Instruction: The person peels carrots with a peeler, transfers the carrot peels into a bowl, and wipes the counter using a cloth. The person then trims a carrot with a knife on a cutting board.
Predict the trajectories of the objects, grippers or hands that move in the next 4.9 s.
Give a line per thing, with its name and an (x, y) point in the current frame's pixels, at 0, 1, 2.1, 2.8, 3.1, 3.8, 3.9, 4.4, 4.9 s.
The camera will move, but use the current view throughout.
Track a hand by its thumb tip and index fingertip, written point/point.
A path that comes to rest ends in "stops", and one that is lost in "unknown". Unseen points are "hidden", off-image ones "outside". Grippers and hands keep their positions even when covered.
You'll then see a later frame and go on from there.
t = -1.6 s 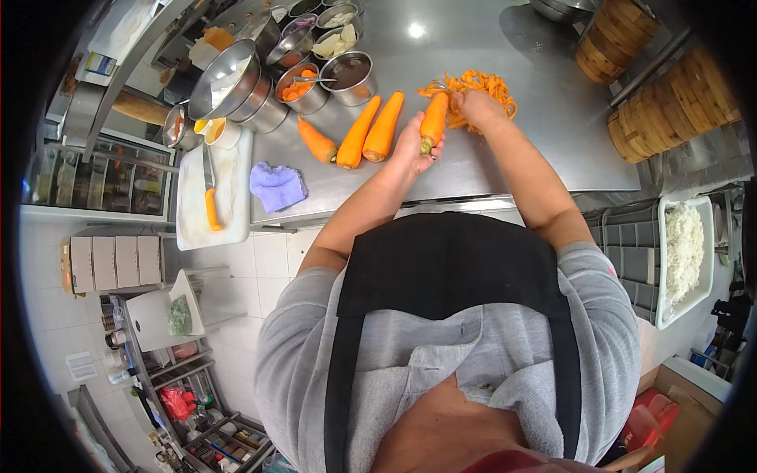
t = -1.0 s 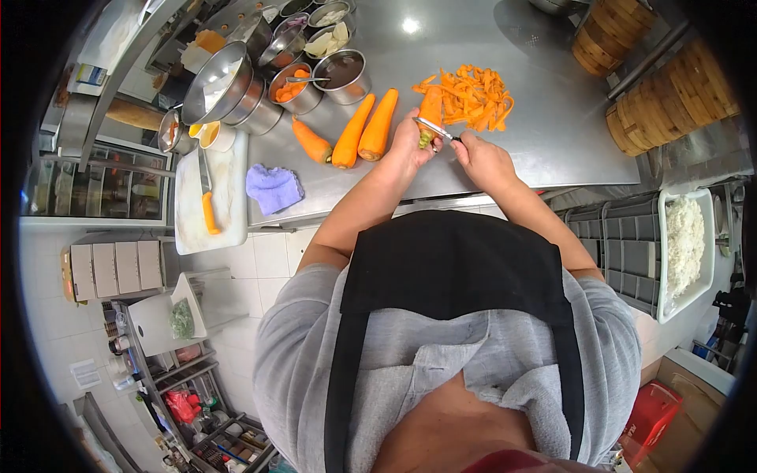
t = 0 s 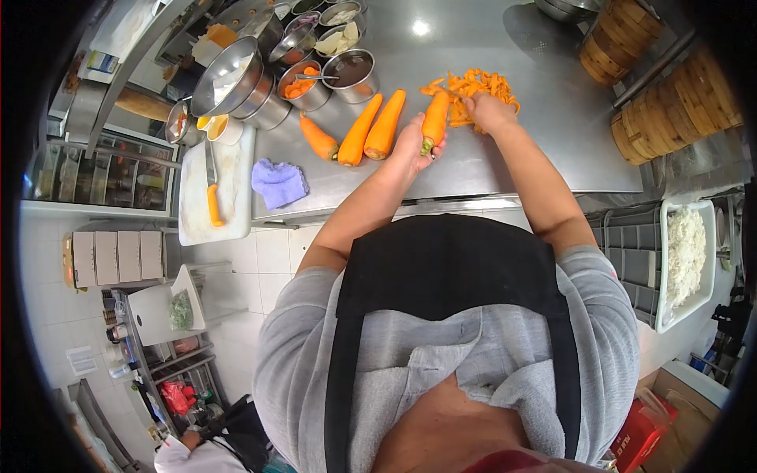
black-handled vegetable peeler: (457, 95) (455, 123) (456, 124) (458, 123) (452, 124) (450, 122) (457, 120) (447, 101) (450, 109)
right hand: (466, 99)/(477, 105) (470, 132)/(477, 137) (465, 138)/(475, 142) (470, 133)/(480, 138) (464, 134)/(473, 136) (462, 131)/(471, 131) (464, 127)/(473, 128) (451, 112)/(454, 116) (460, 117)/(467, 115)

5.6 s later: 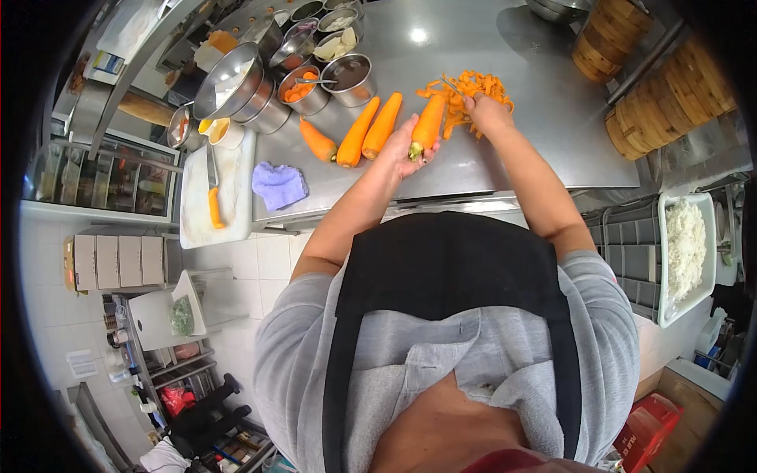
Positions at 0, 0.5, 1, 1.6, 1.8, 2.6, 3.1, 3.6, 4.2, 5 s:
black-handled vegetable peeler: (459, 92) (443, 130) (442, 133) (455, 119) (435, 136) (439, 140) (446, 109) (453, 100) (440, 130) (441, 121)
left hand: (416, 116)/(435, 126) (412, 102)/(430, 108) (411, 115)/(429, 121) (411, 117)/(430, 125) (411, 117)/(430, 125) (414, 112)/(430, 118) (415, 117)/(431, 124) (414, 120)/(431, 128) (414, 115)/(434, 122) (409, 114)/(428, 118)
right hand: (466, 97)/(477, 106) (454, 141)/(467, 143) (454, 142)/(465, 144) (464, 121)/(472, 125) (448, 145)/(460, 147) (450, 153)/(465, 154) (453, 118)/(462, 124) (459, 104)/(469, 109) (450, 140)/(463, 142) (445, 128)/(457, 132)

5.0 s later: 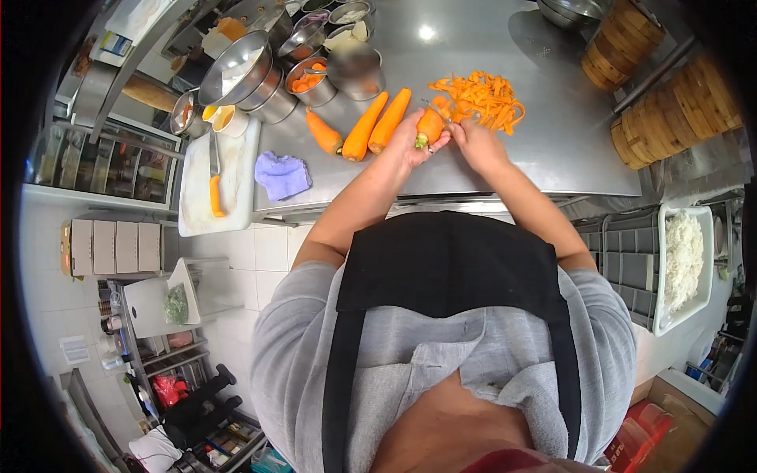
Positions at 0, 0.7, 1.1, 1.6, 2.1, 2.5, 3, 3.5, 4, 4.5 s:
black-handled vegetable peeler: (451, 119) (453, 98) (455, 131) (459, 107) (452, 123) (451, 132) (479, 108) (447, 128) (443, 139) (464, 107)
right hand: (454, 127)/(465, 132) (460, 103)/(470, 108) (465, 146)/(479, 151) (467, 111)/(475, 116) (461, 135)/(473, 140) (462, 141)/(473, 144) (484, 112)/(491, 115) (460, 140)/(470, 140) (455, 152)/(466, 151) (474, 115)/(482, 120)

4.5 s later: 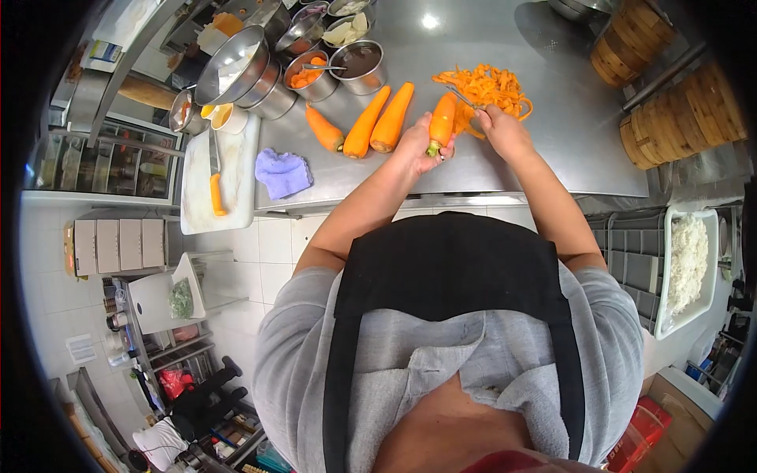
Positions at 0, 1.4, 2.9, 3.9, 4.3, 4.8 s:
whole carrot with green stem end: (442, 122) (436, 120) (434, 117) (430, 108) (432, 117) (431, 116)
black-handled vegetable peeler: (470, 103) (450, 127) (446, 120) (442, 111) (452, 103) (460, 94)
left hand: (427, 111)/(448, 123) (420, 112)/(441, 124) (417, 110)/(437, 124) (412, 104)/(429, 116) (416, 109)/(435, 124) (415, 110)/(432, 125)
right hand: (479, 112)/(488, 117) (462, 137)/(471, 139) (455, 121)/(460, 129) (449, 113)/(459, 123) (463, 103)/(462, 113) (465, 90)/(474, 100)

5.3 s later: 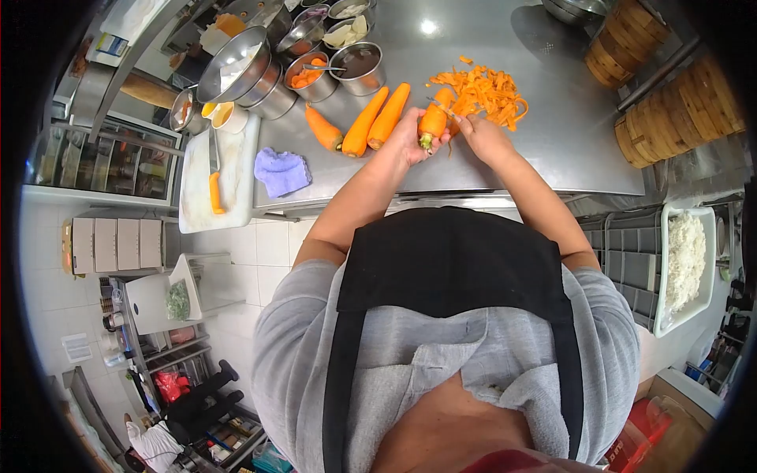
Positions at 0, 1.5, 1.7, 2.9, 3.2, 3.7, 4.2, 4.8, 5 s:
whole carrot with green stem end: (434, 119) (434, 114) (431, 114) (432, 114) (439, 115) (426, 110) (302, 126) (305, 137) (305, 137)
black-handled vegetable peeler: (452, 115) (458, 90) (472, 90) (451, 116) (451, 113) (477, 104) (463, 109) (453, 105) (464, 100)
left hand: (425, 111)/(443, 119) (419, 105)/(437, 117) (416, 106)/(436, 119) (416, 106)/(437, 114) (423, 107)/(439, 113) (426, 114)/(421, 105) (318, 134)/(293, 127) (420, 95)/(408, 74) (454, 91)/(455, 80)
right hand: (460, 119)/(468, 127) (462, 93)/(472, 102) (470, 90)/(480, 99) (460, 117)/(463, 124) (457, 119)/(470, 127) (477, 95)/(471, 113) (461, 113)/(462, 123) (459, 108)/(455, 113) (473, 104)/(469, 110)

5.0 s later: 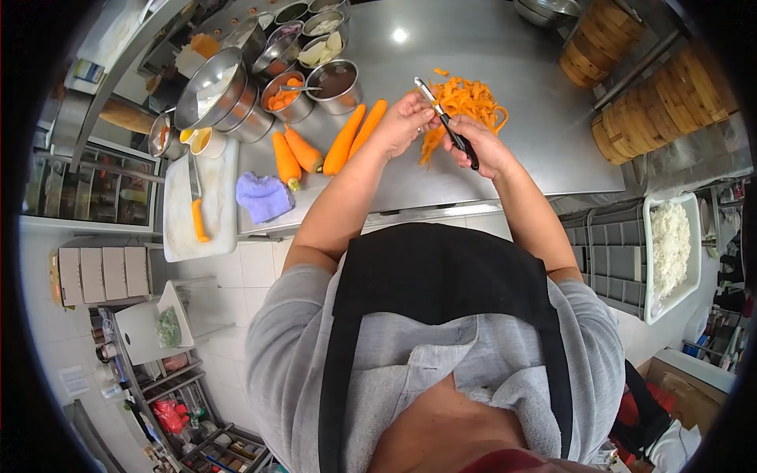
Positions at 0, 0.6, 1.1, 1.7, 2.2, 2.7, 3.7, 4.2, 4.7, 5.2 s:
black-handled vegetable peeler: (444, 117) (472, 109) (470, 102) (459, 108) (471, 96) (439, 78) hidden hidden hidden hidden
left hand: (433, 108)/(434, 96) (465, 106)/(463, 108) (445, 116)/(441, 118) (449, 109)/(436, 100) (458, 117)/(454, 114) (418, 139)/(423, 120) (217, 200)/(221, 201) (174, 208)/(175, 205) (183, 218)/(185, 217) (182, 218)/(184, 217)
right hand: (453, 121)/(449, 127) (482, 124)/(488, 118) (481, 121)/(487, 114) (478, 122)/(480, 111) (486, 115)/(491, 101) (444, 104)/(445, 91) (134, 126)/(138, 123) (169, 81)/(171, 78) (179, 98)/(181, 93) (149, 94)/(150, 89)

